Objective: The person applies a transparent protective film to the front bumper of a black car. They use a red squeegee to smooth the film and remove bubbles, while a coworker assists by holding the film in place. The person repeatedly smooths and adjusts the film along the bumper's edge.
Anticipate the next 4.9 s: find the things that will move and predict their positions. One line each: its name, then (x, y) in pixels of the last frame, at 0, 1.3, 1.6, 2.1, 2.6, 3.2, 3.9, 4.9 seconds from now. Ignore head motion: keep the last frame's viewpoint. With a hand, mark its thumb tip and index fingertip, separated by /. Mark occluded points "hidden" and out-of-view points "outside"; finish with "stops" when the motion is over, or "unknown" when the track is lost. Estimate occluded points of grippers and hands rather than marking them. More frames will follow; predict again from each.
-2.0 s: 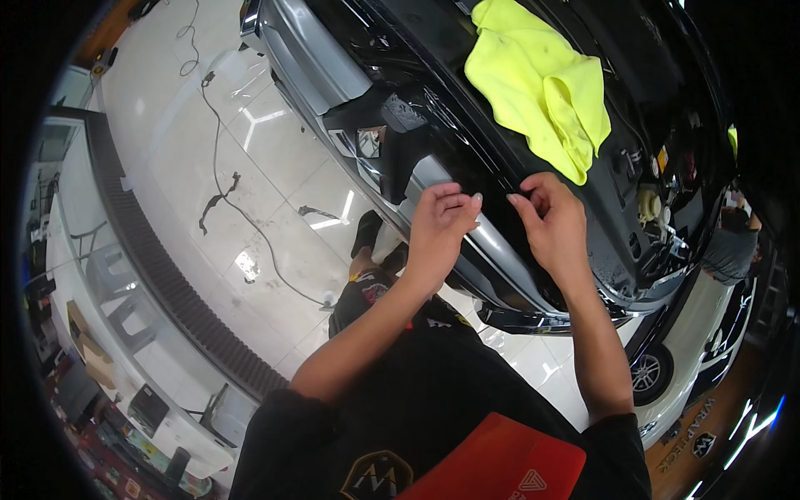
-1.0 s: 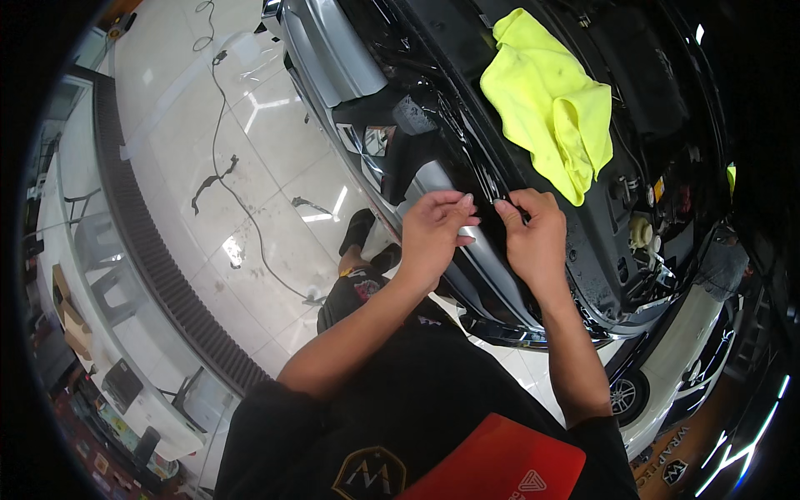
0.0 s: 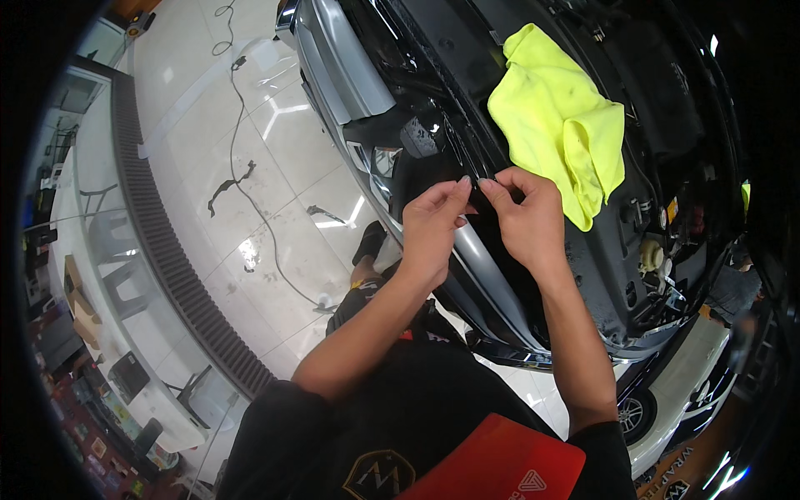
glossy black film strip: (475, 185) (473, 172) (457, 173) (472, 176) (470, 177) (469, 178) (481, 180) (479, 173)
red squeegee: (506, 466) (506, 466) (506, 466) (506, 466) (506, 466) (506, 466) (506, 466) (394, 53)
left hand: (466, 183)/(471, 189) (457, 165)/(460, 177) (445, 170)/(450, 182) (460, 168)/(458, 186) (460, 165)/(457, 187) (456, 175)/(445, 206) (448, 196)/(484, 166) (455, 202)/(492, 171)
right hand: (485, 183)/(491, 190) (484, 172)/(496, 190) (470, 173)/(484, 188) (487, 170)/(496, 185) (484, 169)/(500, 185) (484, 172)/(505, 193) (501, 184)/(527, 207) (422, 49)/(401, 47)

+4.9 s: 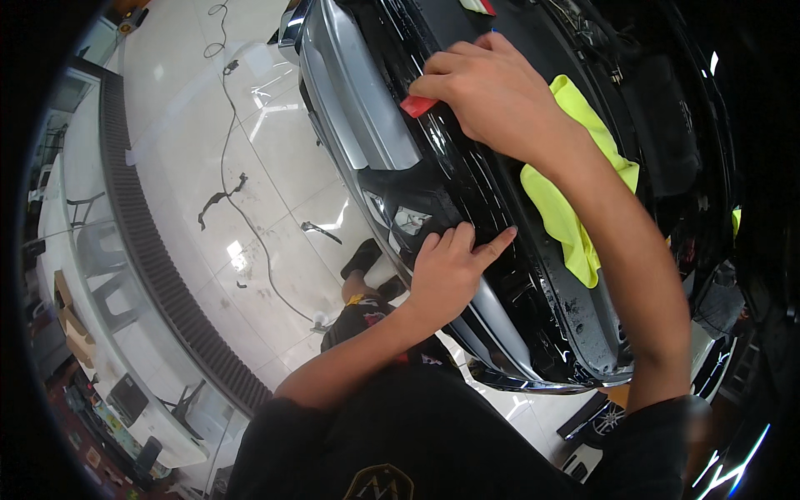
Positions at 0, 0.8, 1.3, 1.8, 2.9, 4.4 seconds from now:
glossy black film strip: (498, 231) (473, 206) (490, 229) (496, 241) (498, 246) (488, 245)
red squeegee: (422, 101) (495, 231) (467, 457) (513, 477) stops
left hand: (473, 258)/(511, 232) (476, 261)/(490, 249) (464, 259)/(508, 229) (457, 255)/(503, 226) (459, 249)/(502, 222) (476, 232)/(454, 224)
right hand: (454, 101)/(431, 95) (508, 240)/(493, 221) outside (527, 291)/(538, 272) (517, 297)/(527, 297) (505, 257)/(515, 262)

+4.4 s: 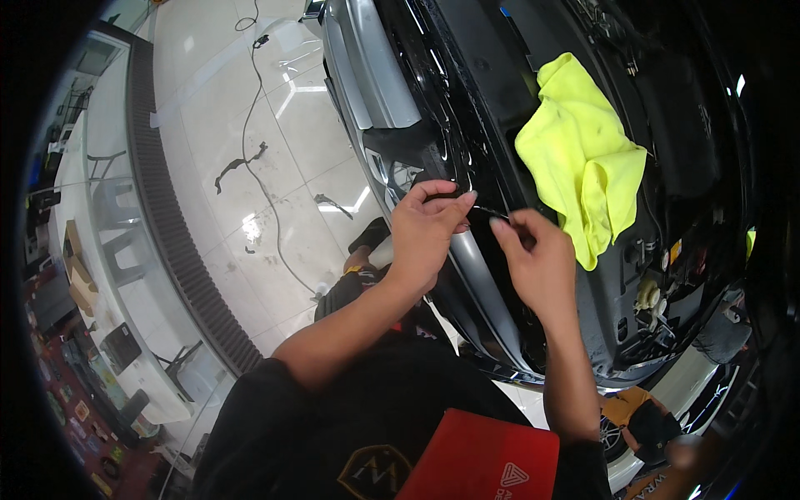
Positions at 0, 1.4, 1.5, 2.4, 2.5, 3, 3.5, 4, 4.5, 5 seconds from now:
glossy black film strip: (482, 210) (467, 176) (466, 175) (470, 178) (470, 178) (474, 189) (476, 193) (476, 192) (478, 188) (479, 196)
left hand: (471, 196)/(451, 188) (455, 182)/(459, 193) (455, 181)/(459, 193) (460, 185)/(460, 198) (460, 187)/(460, 199) (460, 184)/(461, 196) (462, 186)/(457, 202) (461, 188)/(448, 200) (459, 184)/(472, 169) (462, 189)/(466, 173)
right hand: (498, 223)/(509, 232) (473, 150)/(483, 162) (472, 150)/(479, 160) (477, 159)/(490, 172) (477, 160)/(491, 174) (489, 188)/(497, 201) (494, 191)/(502, 207) (491, 190)/(506, 208) (494, 194)/(512, 215) (493, 212)/(502, 221)

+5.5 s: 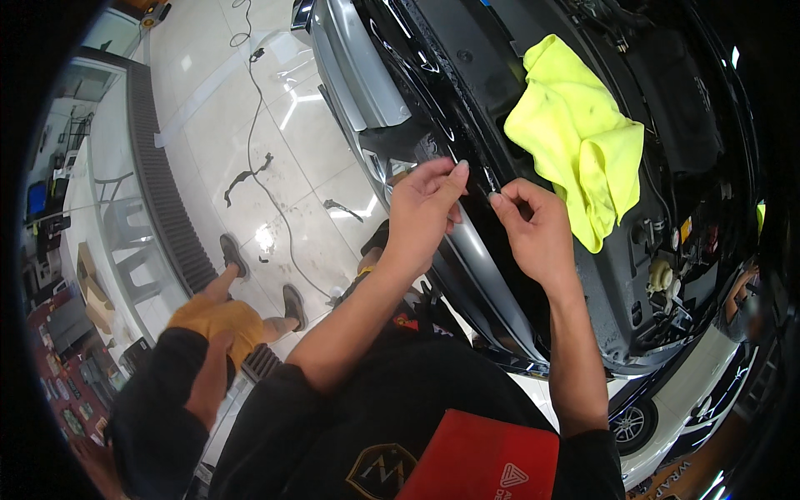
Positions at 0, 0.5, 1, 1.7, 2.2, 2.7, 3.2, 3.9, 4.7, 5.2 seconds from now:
red squeegee: (485, 462) (485, 462) (485, 462) (485, 462) (485, 462) (485, 462) (485, 462) (468, 393) (405, 56) (425, 98)
left hand: (462, 166)/(458, 169) (462, 163)/(476, 191) (465, 181)/(461, 200) (470, 183)/(464, 206) (474, 187)/(465, 210) (468, 197)/(480, 174) (454, 203)/(494, 178) (456, 208)/(496, 179) (463, 211)/(500, 179) (461, 212)/(499, 183)
right hand: (495, 199)/(502, 206) (501, 196)/(510, 206) (489, 181)/(497, 189) (493, 184)/(508, 197) (492, 188)/(510, 201) (492, 188)/(512, 201) (501, 201)/(520, 215) (426, 329)/(381, 280) (431, 57)/(405, 55) (448, 103)/(434, 87)

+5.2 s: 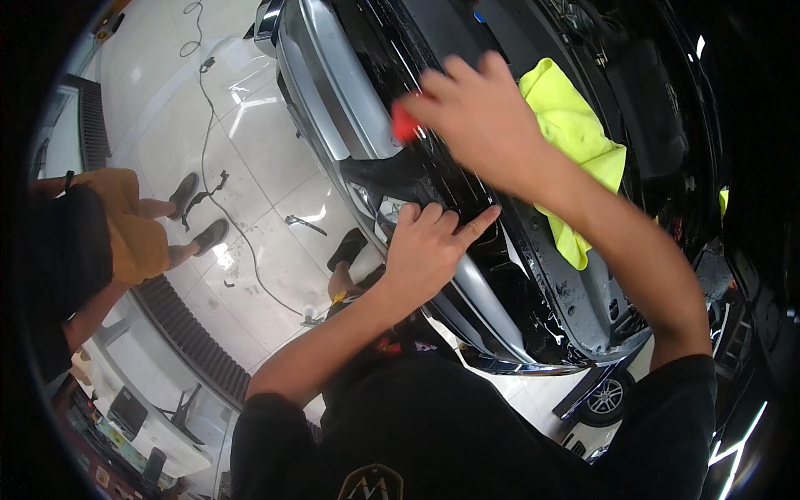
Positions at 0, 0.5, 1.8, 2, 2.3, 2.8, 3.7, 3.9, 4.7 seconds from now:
glossy black film strip: (481, 215) (487, 250) (480, 229) (478, 229) (481, 231) (499, 260) (494, 272) (501, 277) (516, 305)
red squeegee: (406, 119) (405, 68) (472, 466) (470, 470) (454, 471) (524, 495) stops
left hand: (456, 242)/(494, 212) (462, 241)/(486, 215) (449, 220)/(481, 199) (448, 217)/(480, 197) (443, 221)/(484, 200) (441, 277)/(455, 254) (493, 316)/(491, 307) (501, 324)/(499, 313) (523, 345)/(517, 329)
right hand: (447, 135)/(431, 117) (419, 102)/(425, 91) outside outside outside (535, 324)/(549, 307) (530, 318)/(537, 317) (537, 330)/(547, 327) (574, 356)/(581, 355)

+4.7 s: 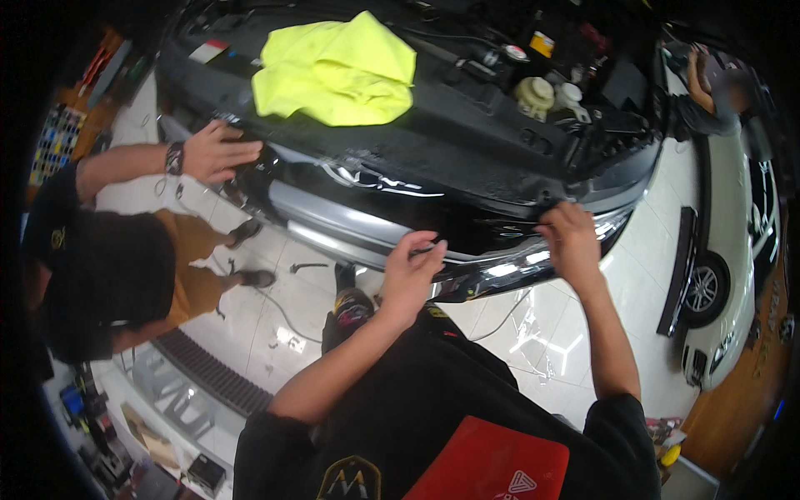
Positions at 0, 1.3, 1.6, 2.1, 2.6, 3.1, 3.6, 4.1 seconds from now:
glossy black film strip: (406, 210) (397, 231) (398, 225) (393, 234) (355, 244) (350, 234) (333, 216) (322, 219)
left hand: (439, 247)/(432, 235) (491, 292)/(502, 309) (497, 283)/(504, 300) (459, 321)/(463, 320) (304, 198)/(287, 175) (318, 204)/(333, 210) (319, 209)/(332, 223) (299, 204)/(318, 214)
right hand: (539, 231)/(544, 224) (568, 316)/(582, 318) (560, 316)/(571, 315) (559, 360)/(576, 353) (558, 409)/(592, 387) (577, 397)/(613, 376) (421, 244)/(427, 246) (349, 252)/(383, 265)

